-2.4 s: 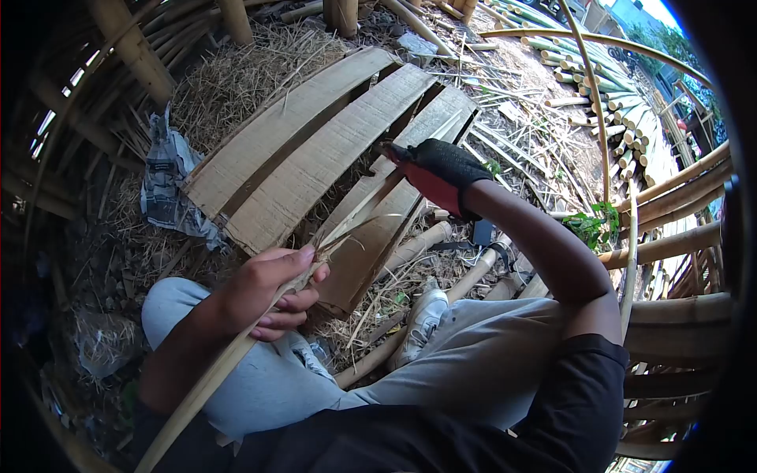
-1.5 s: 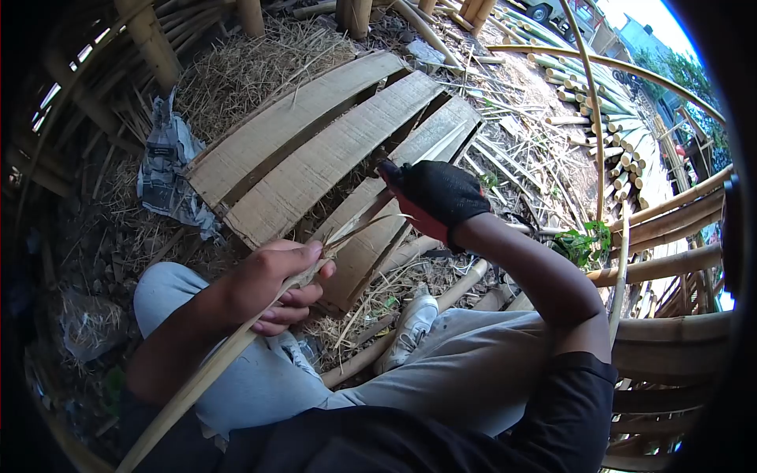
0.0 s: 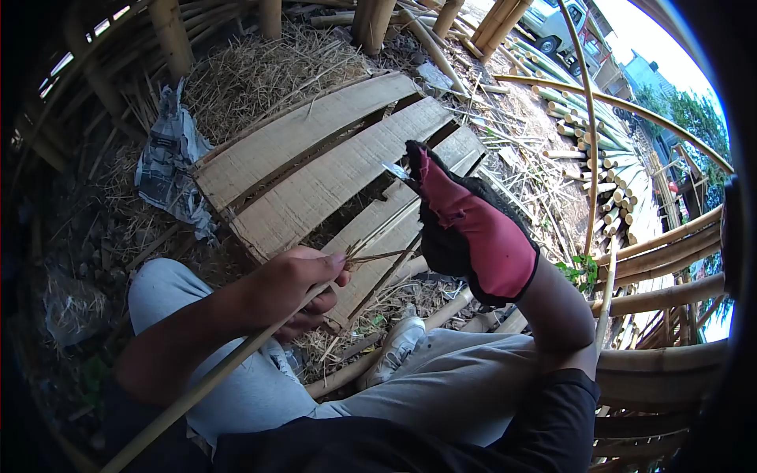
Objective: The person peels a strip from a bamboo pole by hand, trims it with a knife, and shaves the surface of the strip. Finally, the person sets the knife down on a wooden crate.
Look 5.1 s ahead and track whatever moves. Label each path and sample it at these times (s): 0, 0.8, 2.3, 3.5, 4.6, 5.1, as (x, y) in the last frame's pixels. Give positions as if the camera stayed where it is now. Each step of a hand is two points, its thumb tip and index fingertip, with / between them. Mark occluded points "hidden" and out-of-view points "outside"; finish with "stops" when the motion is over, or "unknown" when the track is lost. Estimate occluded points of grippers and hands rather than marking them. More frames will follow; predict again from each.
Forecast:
long bamboo strip: (331, 278) (325, 281) (324, 293) (326, 301) (338, 278) (316, 293)
small metal knife: (400, 174) (395, 175) (348, 265) hidden (390, 232) hidden
left hand: (344, 254)/(343, 286) (329, 241)/(341, 290) (322, 233)/(352, 282) (334, 329)/(344, 303) (346, 254)/(338, 294) (333, 266)/(317, 308)
right hand: (427, 183)/(415, 204) (401, 202)/(395, 206) (357, 263)/(338, 253) (441, 173)/(426, 201) (407, 250)/(414, 244) (511, 220)/(512, 218)

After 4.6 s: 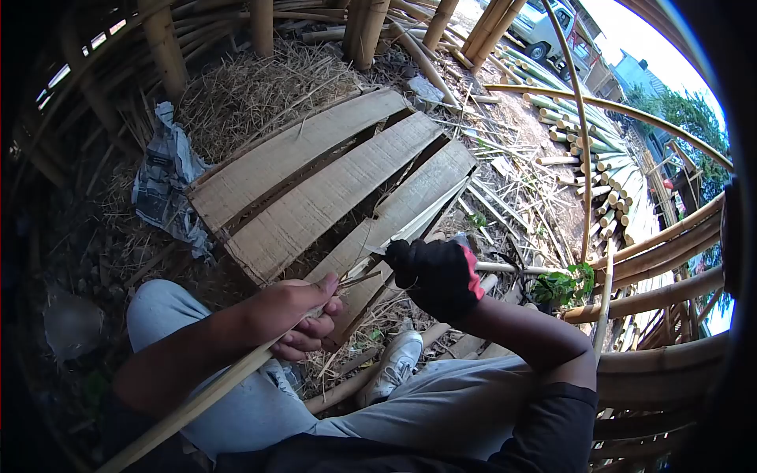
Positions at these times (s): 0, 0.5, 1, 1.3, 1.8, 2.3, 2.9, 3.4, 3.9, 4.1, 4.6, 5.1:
long bamboo strip: (329, 298) (307, 313) (311, 294) (308, 288) (303, 287) (296, 302) (266, 313) (249, 322) (258, 319) (258, 323) (260, 319) (240, 332)
small metal knife: (380, 251) hidden hidden hidden (437, 172) (381, 194) hidden hidden hidden hidden hidden hidden
left hand: (336, 275)/(329, 313) (322, 287)/(309, 328) (319, 259)/(313, 303) (317, 255)/(313, 298) (314, 260)/(311, 296) (325, 253)/(325, 218) (314, 260)/(326, 221) (306, 257)/(322, 230) (316, 276)/(315, 260) (314, 279)/(311, 264) (316, 277)/(310, 266) (303, 290)/(312, 266)
right hand: (398, 268)/(404, 261) (503, 231)/(505, 229) (449, 169)/(457, 182) (452, 158)/(459, 177) (430, 170)/(444, 198) (399, 213)/(396, 176) (342, 277)/(312, 256) (325, 285)/(312, 265) (334, 291)/(343, 273) (330, 294)/(333, 279) (329, 304)/(332, 294) (333, 306)/(305, 273)

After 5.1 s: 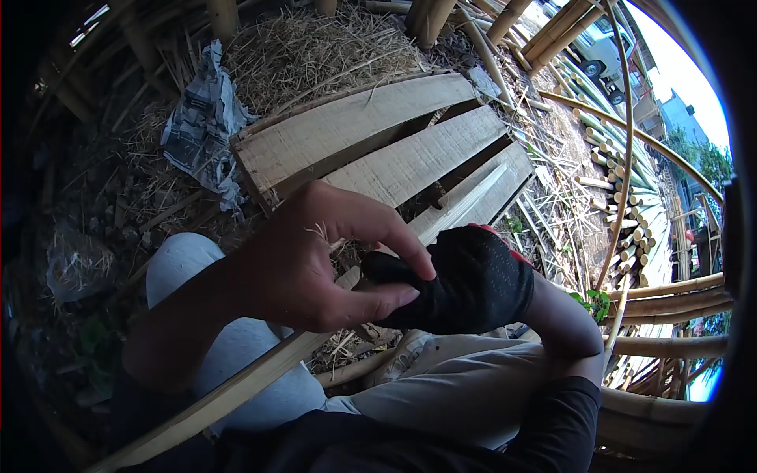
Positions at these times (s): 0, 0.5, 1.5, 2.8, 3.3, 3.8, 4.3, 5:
long bamboo strip: (313, 337) (326, 330) (310, 343) (299, 348) stops
left hand: (402, 295)/(420, 270) (406, 279)/(410, 269) (425, 311)/(417, 280) (426, 300)/(408, 292) (427, 309)/(408, 305) (425, 311)/(408, 303) stops
right hand: (409, 308)/(386, 267) (404, 306)/(405, 286) (419, 338)/(424, 301) (415, 327)/(432, 298) (432, 336)/(425, 299) (443, 345)/(418, 298) (438, 344)/(418, 302) (432, 341)/(416, 307)

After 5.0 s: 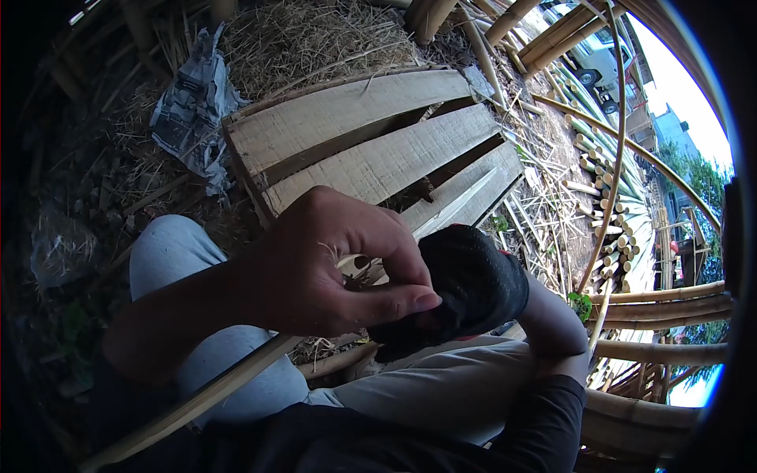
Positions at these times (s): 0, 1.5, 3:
long bamboo strip: (287, 343) (353, 185) (392, 179)
small metal knife: hidden (521, 129) (512, 216)
left hand: (424, 306)/(404, 297) (387, 266)/(387, 134) (443, 339)/(478, 304)
right hand: (425, 334)/(410, 298) (521, 144)/(516, 135) (506, 259)/(513, 265)

